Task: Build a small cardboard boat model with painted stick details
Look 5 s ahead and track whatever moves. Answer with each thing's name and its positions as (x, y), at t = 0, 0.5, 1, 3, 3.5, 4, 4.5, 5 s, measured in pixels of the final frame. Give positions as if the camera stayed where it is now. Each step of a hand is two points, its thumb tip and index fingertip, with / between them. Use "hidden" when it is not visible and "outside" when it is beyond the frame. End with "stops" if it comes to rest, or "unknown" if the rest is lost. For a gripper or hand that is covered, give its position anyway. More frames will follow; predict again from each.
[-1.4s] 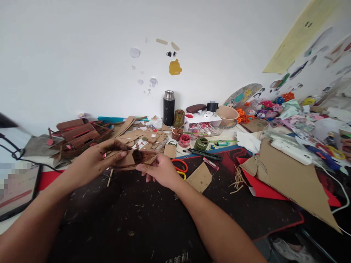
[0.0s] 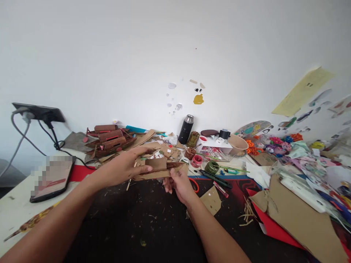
unpainted cardboard boat with canopy: (156, 169) (156, 170) (158, 170) (163, 161) (169, 157) (166, 158) (161, 160) (161, 161)
left hand: (153, 167)/(157, 149) (154, 164)/(157, 159) (156, 167)/(158, 157) unknown
right hand: (170, 168)/(165, 179) (171, 167)/(166, 178) (172, 166)/(168, 175) (177, 163)/(174, 170) (185, 158)/(178, 167) (181, 160)/(174, 172) (175, 163)/(168, 177) (175, 163)/(168, 176)

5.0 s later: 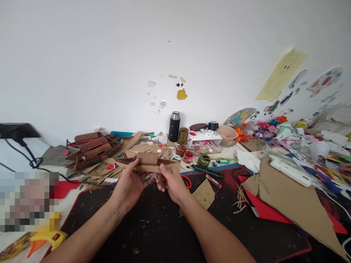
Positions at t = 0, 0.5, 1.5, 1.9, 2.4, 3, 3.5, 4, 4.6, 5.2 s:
unpainted cardboard boat with canopy: (148, 163) (147, 163) (135, 158) (144, 162) (146, 165) (150, 167) stops
left hand: (141, 160)/(146, 156) (142, 160)/(146, 156) (131, 155)/(131, 153) (139, 159)/(139, 156) (142, 162)/(143, 159) (147, 164)/(146, 160) (149, 165)/(148, 162) (149, 165)/(148, 161) (149, 165)/(149, 162) (147, 164)/(147, 160)
right hand: (161, 163)/(157, 177) (161, 162)/(157, 179) (166, 157)/(164, 161) (169, 155)/(167, 159) (164, 160)/(161, 165) (159, 164)/(156, 160) (158, 165)/(155, 160) stops

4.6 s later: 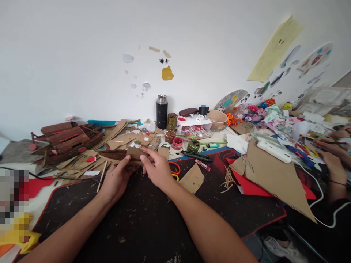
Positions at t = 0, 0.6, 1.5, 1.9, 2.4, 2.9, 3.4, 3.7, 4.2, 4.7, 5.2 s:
unpainted cardboard boat with canopy: (134, 157) (133, 157) (133, 157) (128, 155) (127, 153) (121, 149) (127, 153) stops
left hand: (133, 154)/(134, 152) (130, 154)/(131, 149) (129, 153)/(129, 149) (123, 152)/(125, 149) (121, 151)/(123, 149) (114, 148)/(114, 148) (122, 152)/(123, 151) (123, 152)/(125, 150) (126, 153)/(126, 151) stops
right hand: (141, 155)/(139, 149) (141, 154)/(141, 149) (142, 154)/(142, 148) (141, 155)/(139, 161) (135, 158)/(136, 166) (149, 147)/(147, 156) (149, 147)/(150, 158) stops

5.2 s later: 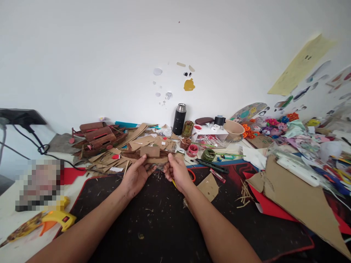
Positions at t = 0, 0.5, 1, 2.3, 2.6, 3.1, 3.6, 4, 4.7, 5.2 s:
unpainted cardboard boat with canopy: (149, 156) (150, 156) (149, 157) (148, 157) (148, 156) (148, 156) (151, 155) (149, 165) (139, 171) (144, 173)
left hand: (148, 154)/(148, 153) (149, 155)/(148, 153) (147, 153)/(147, 152) (150, 155)/(150, 152) (147, 153)/(149, 152) (148, 154)/(150, 152) (153, 155)/(152, 154) (162, 211)/(172, 202) (116, 156)/(113, 152) (116, 158)/(112, 154)
right hand: (169, 152)/(168, 163) (168, 152)/(168, 163) (167, 152)/(168, 163) (167, 153)/(167, 164) (167, 153)/(167, 165) (167, 153)/(167, 164) (170, 151)/(168, 163) (167, 153)/(166, 163) (158, 161)/(161, 169) (168, 154)/(164, 158)

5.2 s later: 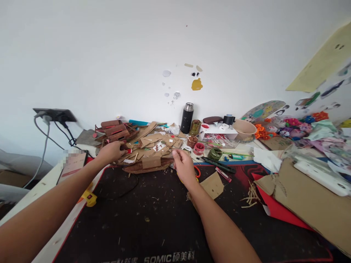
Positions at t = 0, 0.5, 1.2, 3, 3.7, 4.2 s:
small red paper cutout: (129, 150) (130, 151) (146, 154) (161, 159) stops
left hand: (128, 151)/(126, 148) (130, 151)/(127, 148) (147, 155)/(140, 157) unknown
right hand: (173, 150)/(170, 154) (170, 152)/(168, 154) (166, 154)/(164, 157) (163, 158)/(164, 161) stops

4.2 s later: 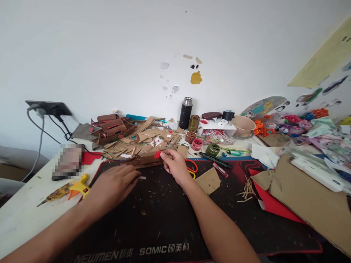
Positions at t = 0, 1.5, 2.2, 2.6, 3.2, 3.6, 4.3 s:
unpainted cardboard boat with canopy: (147, 161) (147, 161) (147, 161) (147, 161) (149, 153) (150, 144) (160, 139)
small red paper cutout: (142, 178) (131, 157) (144, 183) stops
left hand: (138, 177)/(139, 178) (128, 167)/(127, 160) (139, 181)/(137, 183) (132, 165)/(132, 157) (142, 164)/(140, 155) (149, 156)/(147, 149) (158, 161)/(160, 148)

